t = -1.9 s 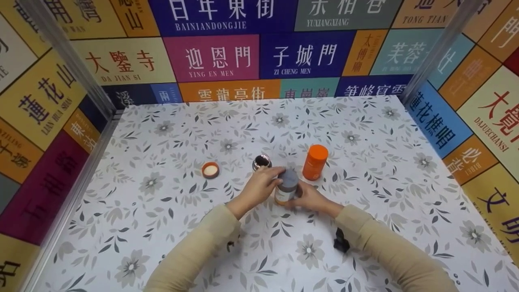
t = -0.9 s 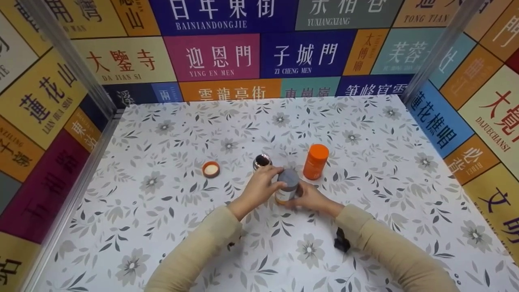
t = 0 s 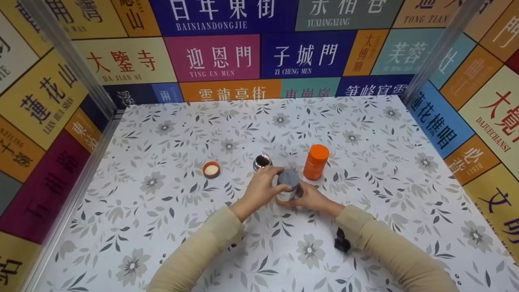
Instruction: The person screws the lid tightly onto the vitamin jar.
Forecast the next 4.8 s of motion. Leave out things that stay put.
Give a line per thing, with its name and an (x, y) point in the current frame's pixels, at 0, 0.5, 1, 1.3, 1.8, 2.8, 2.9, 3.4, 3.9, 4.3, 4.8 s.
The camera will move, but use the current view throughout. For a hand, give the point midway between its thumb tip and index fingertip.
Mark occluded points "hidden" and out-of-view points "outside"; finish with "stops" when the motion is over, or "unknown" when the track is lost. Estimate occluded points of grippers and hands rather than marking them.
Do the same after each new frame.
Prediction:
vitamin jar with white label: (286, 194) (286, 193) (286, 193) (286, 194) (286, 194) (286, 194) (286, 194) (287, 194) (287, 181) (289, 172) (289, 167)
gray jar lid: (289, 178) (288, 178) (288, 178) (288, 178) (288, 178) (288, 178) (288, 178) (288, 179) (289, 169) (291, 160) (290, 155)
left hand: (292, 174) (290, 171) (291, 176) (291, 174) (290, 173) (294, 176) (294, 175) (294, 175) (264, 170) (246, 167) (234, 165)
right hand: (290, 186) (291, 187) (290, 188) (291, 187) (290, 186) (290, 187) (290, 188) (290, 187) (289, 179) (291, 174) (292, 172)

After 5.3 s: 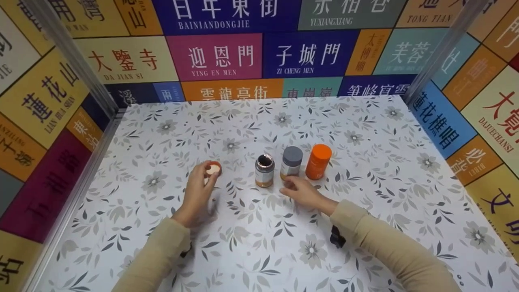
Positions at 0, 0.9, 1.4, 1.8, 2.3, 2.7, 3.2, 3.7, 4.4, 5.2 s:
vitamin jar with foil rim: (264, 171) (262, 172) (258, 176) (258, 176) (266, 182) (276, 189) (287, 192) (291, 188) stops
gray lid with orange inside: (212, 169) (212, 169) (212, 169) (212, 169) (212, 169) (212, 169) (212, 169) (213, 168) (241, 163) (277, 177)
left hand: (220, 164) (211, 166) (212, 165) (212, 165) (214, 165) (216, 166) (216, 167) (219, 166) (247, 161) (279, 174)
right hand: (287, 182) (267, 174) (264, 177) (264, 177) (273, 182) (284, 189) (293, 189) stops

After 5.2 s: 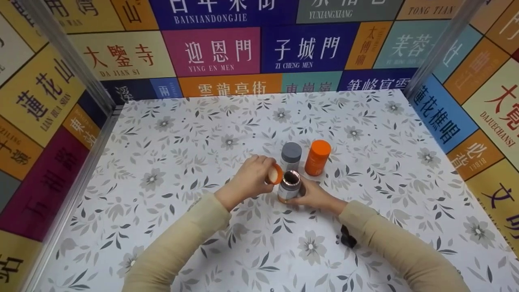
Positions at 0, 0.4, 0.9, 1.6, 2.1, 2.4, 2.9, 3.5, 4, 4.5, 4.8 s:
gray lid with orange inside: (275, 174) (276, 175) (283, 172) (293, 177) stops
left hand: (278, 171) (281, 172) (291, 168) (300, 174) stops

